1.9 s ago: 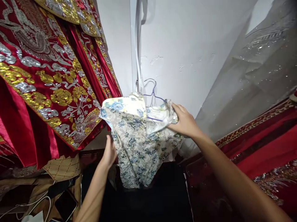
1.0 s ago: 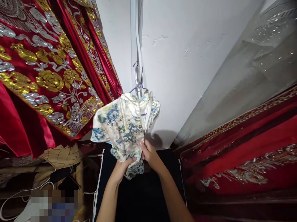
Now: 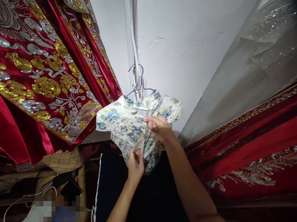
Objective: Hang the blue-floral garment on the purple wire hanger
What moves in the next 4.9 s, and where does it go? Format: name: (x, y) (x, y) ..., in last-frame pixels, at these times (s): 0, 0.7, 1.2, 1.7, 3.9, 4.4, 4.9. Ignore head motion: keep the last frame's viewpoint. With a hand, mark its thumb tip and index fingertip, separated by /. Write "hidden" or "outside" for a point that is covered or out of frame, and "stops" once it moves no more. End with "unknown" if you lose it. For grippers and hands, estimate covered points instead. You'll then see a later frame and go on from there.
blue-floral garment: (138, 126) (139, 127) (141, 136) (154, 139) (151, 132) (159, 154) (98, 186)
purple wire hanger: (139, 93) (139, 93) (139, 93) (139, 93) (141, 91) (139, 112) (95, 154)
left hand: (143, 156)/(139, 150) (138, 97)/(138, 97) (109, 137)/(110, 140) (160, 159)/(164, 159) (114, 98)/(111, 98) (134, 114)/(133, 105) (116, 121)/(111, 148)
right hand: (147, 116)/(145, 124) (146, 110)/(144, 118) (149, 149)/(150, 159) (157, 138)/(147, 148) (184, 95)/(174, 102) unknown

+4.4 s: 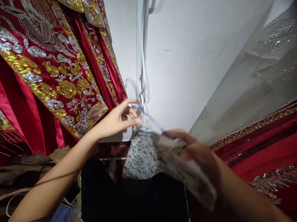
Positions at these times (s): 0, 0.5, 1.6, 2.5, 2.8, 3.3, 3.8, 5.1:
blue-floral garment: (160, 157) (103, 180) (138, 139) (133, 135) (139, 132) (140, 132) (140, 131) (138, 134)
purple wire hanger: (145, 117) (106, 149) (141, 109) (138, 106) stops
left hand: (139, 119)/(139, 110) (124, 123)/(118, 147) (114, 117)/(114, 113) (120, 150)/(114, 147) (138, 161)/(138, 158) (142, 162)/(143, 165) (140, 163)/(142, 163) (134, 108)/(136, 108)

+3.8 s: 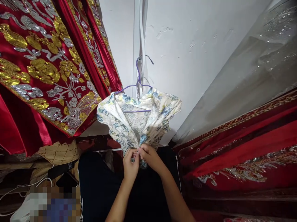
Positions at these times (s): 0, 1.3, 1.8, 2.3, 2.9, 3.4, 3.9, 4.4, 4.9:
blue-floral garment: (138, 122) (138, 126) (143, 127) (147, 150) (133, 140) (139, 131) (138, 137) (150, 129) (151, 121)
purple wire hanger: (137, 94) (137, 94) (137, 94) (137, 94) (137, 94) (137, 94) (151, 100) (141, 91) (135, 76)
left hand: (139, 154)/(141, 153) (135, 96)/(136, 97) (107, 133)/(111, 133) (155, 157)/(160, 157) (116, 143)/(109, 152) (116, 122)/(113, 126) (116, 103)/(121, 98) (108, 92)/(106, 89) (112, 81)/(106, 92)
right hand: (139, 149)/(142, 156) (142, 107)/(143, 113) (144, 141)/(147, 148) unknown

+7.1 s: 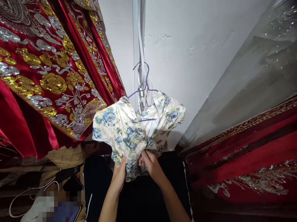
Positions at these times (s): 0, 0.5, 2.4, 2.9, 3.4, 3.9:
blue-floral garment: (135, 131) (134, 129) (149, 130) (149, 163) (135, 146) (144, 141)
left hand: (123, 152)/(121, 148) (129, 158)/(122, 151) (117, 134)/(119, 137) (153, 140)/(154, 129) (121, 147)/(122, 147) (118, 125)/(117, 128)
right hand: (142, 150)/(140, 160) (147, 156)/(150, 163) (156, 148)/(153, 153) (153, 134)/(140, 132) (148, 111)/(144, 109) (171, 121)/(170, 122)

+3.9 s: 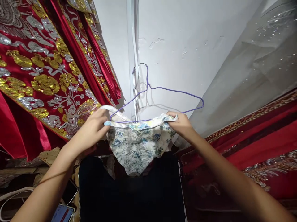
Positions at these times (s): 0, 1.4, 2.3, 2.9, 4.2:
blue-floral garment: (138, 142) (158, 164) (114, 131) (125, 137) (117, 134)
purple wire hanger: (153, 103) (157, 111) (121, 86) (133, 98) (133, 98)
left hand: (112, 125)/(112, 128) (142, 111)/(136, 111) (89, 139)/(112, 131) (123, 161)/(121, 155) (111, 161)/(107, 156)
right hand: (164, 121)/(164, 123) (170, 143)/(166, 149) (151, 99)/(151, 87) (159, 144)/(152, 149) (137, 145)/(139, 150)

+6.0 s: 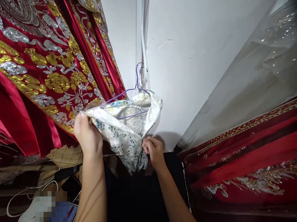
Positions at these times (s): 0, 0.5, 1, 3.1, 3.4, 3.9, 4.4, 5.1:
blue-floral garment: (130, 128) (147, 138) (145, 166) (148, 128) (149, 124) (113, 183) (128, 133) (135, 136)
purple wire hanger: (131, 101) (131, 101) (131, 101) (139, 93) (136, 88) (95, 136) (149, 96) (144, 100)
left hand: (88, 115)/(93, 112) (123, 139)/(125, 139) (137, 145)/(144, 146) (120, 99)/(121, 99) (123, 95)/(119, 100) (114, 98)/(126, 107) (110, 117)/(116, 115) (120, 153)/(118, 148)
right hand: (144, 140)/(144, 148) (151, 150)/(152, 159) (140, 158)/(140, 158) (185, 100)/(167, 108) (192, 91)/(176, 94) (140, 138)/(136, 112) (164, 115)/(175, 93) (163, 141)/(159, 139)

